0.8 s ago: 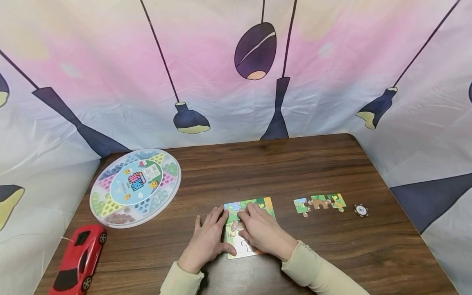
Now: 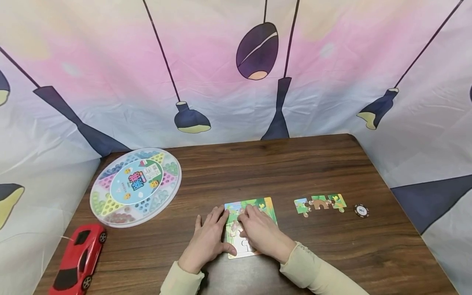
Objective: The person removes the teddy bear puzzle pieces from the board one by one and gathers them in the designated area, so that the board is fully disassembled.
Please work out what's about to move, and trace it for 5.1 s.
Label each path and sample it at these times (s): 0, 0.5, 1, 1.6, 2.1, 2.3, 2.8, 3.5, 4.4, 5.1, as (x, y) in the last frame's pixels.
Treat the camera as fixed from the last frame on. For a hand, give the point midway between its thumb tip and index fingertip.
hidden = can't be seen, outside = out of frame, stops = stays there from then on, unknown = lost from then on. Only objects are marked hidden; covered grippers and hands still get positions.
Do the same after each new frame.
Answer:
puzzle piece with brown bear arm and yellow-green edge: (236, 229) (236, 228) (236, 228) (237, 227) (238, 229) (237, 229) (237, 230) (237, 230) (238, 227) (281, 225)
right hand: (234, 229) (235, 228) (234, 228) (234, 229) (235, 229) (235, 230) (235, 231) (237, 232) (236, 227) (279, 220)

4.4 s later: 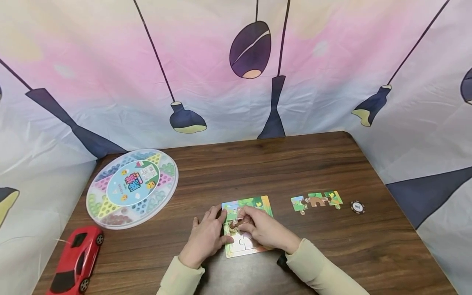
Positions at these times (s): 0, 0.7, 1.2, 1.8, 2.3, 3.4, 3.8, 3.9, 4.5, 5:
puzzle piece with brown bear arm and yellow-green edge: (235, 226) (278, 223) (303, 219) (308, 225) stops
right hand: (233, 227) (275, 219) (303, 217) (306, 222) (304, 223) (304, 223) (304, 223) (304, 223) (287, 219) (252, 228)

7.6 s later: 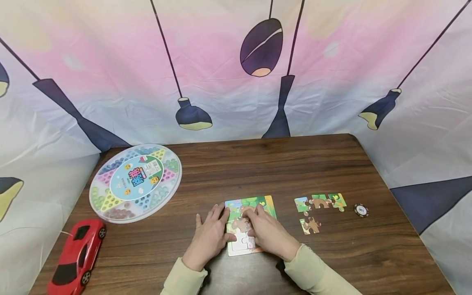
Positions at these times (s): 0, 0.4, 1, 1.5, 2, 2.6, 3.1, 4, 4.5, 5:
brown bear torso puzzle piece: (249, 225) (249, 225) (249, 223) (250, 222) (250, 221) (251, 222) (253, 221) (252, 221) (255, 221) (285, 219)
right hand: (239, 226) (240, 225) (241, 224) (242, 219) (242, 221) (242, 223) (242, 221) (242, 219) (248, 220) (278, 218)

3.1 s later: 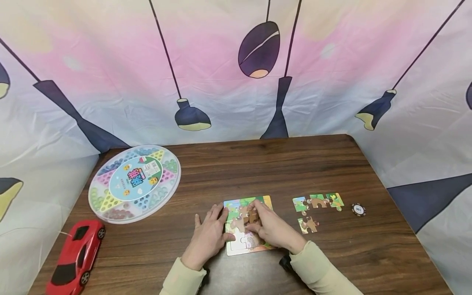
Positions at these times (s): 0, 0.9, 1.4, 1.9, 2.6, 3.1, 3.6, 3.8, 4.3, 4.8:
brown bear torso puzzle piece: (251, 220) (251, 221) (253, 220) (283, 218) (327, 216) (329, 221) stops
right hand: (241, 221) (240, 218) (246, 220) (277, 217) (325, 211) (325, 214) stops

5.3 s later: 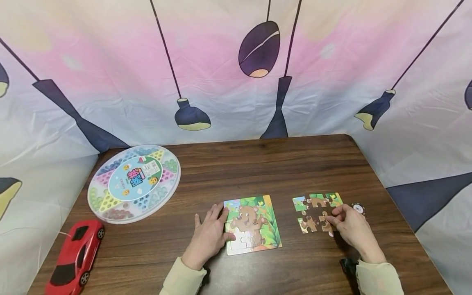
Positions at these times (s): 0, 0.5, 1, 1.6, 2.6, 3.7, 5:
right hand: (326, 217) (325, 215) (306, 213) (267, 222) (253, 222) (255, 222) (272, 219)

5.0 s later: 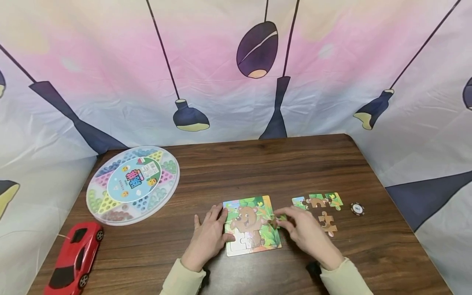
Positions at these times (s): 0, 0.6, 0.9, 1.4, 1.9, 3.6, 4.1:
green leafy puzzle piece with bear paw: (274, 220) (334, 202) (346, 207) (346, 217) (346, 219) stops
right hand: (271, 220) (330, 202) (347, 206) (346, 214) (348, 217) (350, 218) (346, 218)

